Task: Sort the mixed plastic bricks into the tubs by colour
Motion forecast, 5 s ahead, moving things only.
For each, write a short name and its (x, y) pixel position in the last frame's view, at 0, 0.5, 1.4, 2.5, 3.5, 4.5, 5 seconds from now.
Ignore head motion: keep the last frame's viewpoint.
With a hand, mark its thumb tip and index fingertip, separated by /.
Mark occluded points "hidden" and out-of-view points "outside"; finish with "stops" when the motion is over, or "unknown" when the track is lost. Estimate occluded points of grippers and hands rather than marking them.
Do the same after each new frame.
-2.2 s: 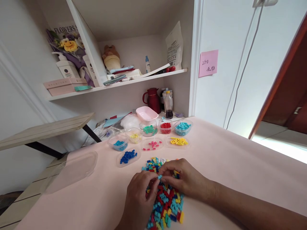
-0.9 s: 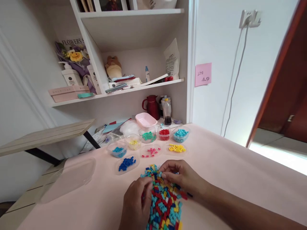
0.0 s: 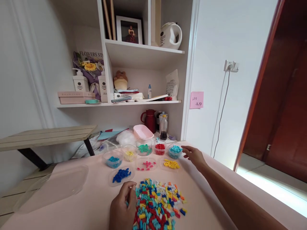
right hand: (183, 149)/(181, 148) (185, 156)/(182, 156) (173, 197)/(165, 196) (174, 202)/(168, 202) (176, 212)/(169, 209) (182, 158)/(180, 156) (185, 153)/(185, 152)

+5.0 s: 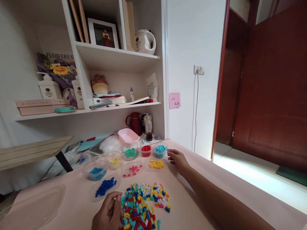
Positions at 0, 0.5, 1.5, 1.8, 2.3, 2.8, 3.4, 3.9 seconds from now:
right hand: (168, 151)/(168, 151) (166, 150)/(163, 149) outside outside (151, 213)/(146, 221) outside (154, 182)/(149, 185) (164, 176)/(166, 180)

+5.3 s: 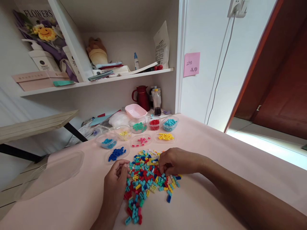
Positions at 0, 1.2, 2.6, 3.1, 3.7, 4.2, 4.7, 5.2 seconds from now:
light blue brick: hidden (149, 176) (146, 174) (146, 173) (146, 172) (146, 173) (147, 174) (171, 127)
left hand: (128, 165)/(128, 164) (145, 179)/(148, 172) (143, 178)/(146, 176) (142, 178)/(146, 175) (143, 176)/(146, 174) (142, 178)/(145, 177) (143, 179)/(147, 178) (129, 166)/(129, 166)
right hand: (170, 174)/(163, 176) (153, 178)/(151, 175) (147, 178)/(145, 174) (147, 177)/(145, 174) (146, 175)/(146, 172) (146, 178)/(147, 174) (147, 179)/(148, 176) (170, 129)/(171, 129)

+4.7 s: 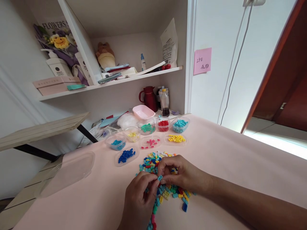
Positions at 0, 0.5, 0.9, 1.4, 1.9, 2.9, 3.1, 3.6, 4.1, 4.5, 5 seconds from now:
light blue brick: (160, 178) (183, 128) hidden hidden hidden hidden hidden hidden hidden hidden hidden
left hand: (156, 183)/(160, 182) (141, 169)/(140, 168) (136, 166)/(136, 165) (136, 166)/(138, 168) (142, 168)/(140, 167) (144, 170)/(142, 169) (144, 171)/(143, 169) (146, 172)/(144, 170) (150, 173)/(150, 175) (150, 173)/(150, 174) (160, 184)/(160, 170)
right hand: (160, 184)/(161, 181) (182, 130)/(183, 130) (191, 127)/(191, 128) (184, 117)/(183, 115) (187, 164)/(184, 164) (179, 176)/(181, 177) (183, 175)/(181, 176) (208, 200)/(193, 188) (189, 181)/(185, 182) (183, 182)/(180, 182) (167, 178)/(165, 176)

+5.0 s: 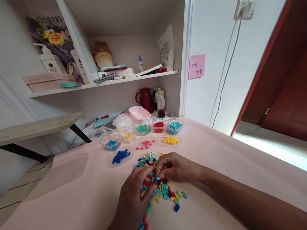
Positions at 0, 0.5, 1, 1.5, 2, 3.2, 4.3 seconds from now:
light blue brick: (158, 178) (155, 182) (152, 180) (152, 182) (154, 183) (159, 158) (177, 125)
left hand: (152, 184)/(153, 170) (153, 187)/(156, 183) (151, 184)/(151, 183) (154, 186)/(151, 185) (155, 188)/(152, 189) (142, 176)/(143, 173) (136, 168)/(135, 167)
right hand: (160, 179)/(158, 177) (156, 182)/(156, 186) (155, 183)/(152, 182) (153, 184)/(152, 183) (157, 187)/(153, 186) (163, 160)/(160, 158) (178, 125)/(175, 126)

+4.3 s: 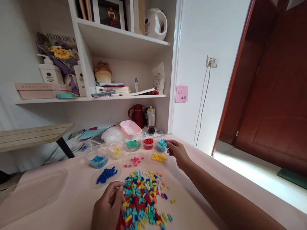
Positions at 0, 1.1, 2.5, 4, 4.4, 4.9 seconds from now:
left hand: (124, 187)/(123, 187) (128, 190)/(126, 188) (126, 191)/(127, 191) (117, 188)/(117, 185) (116, 188)/(116, 186) (119, 188)/(119, 186)
right hand: (166, 144)/(164, 144) (179, 229)/(167, 218) outside (168, 140)/(168, 141) (167, 145)/(164, 147) (157, 192)/(154, 192)

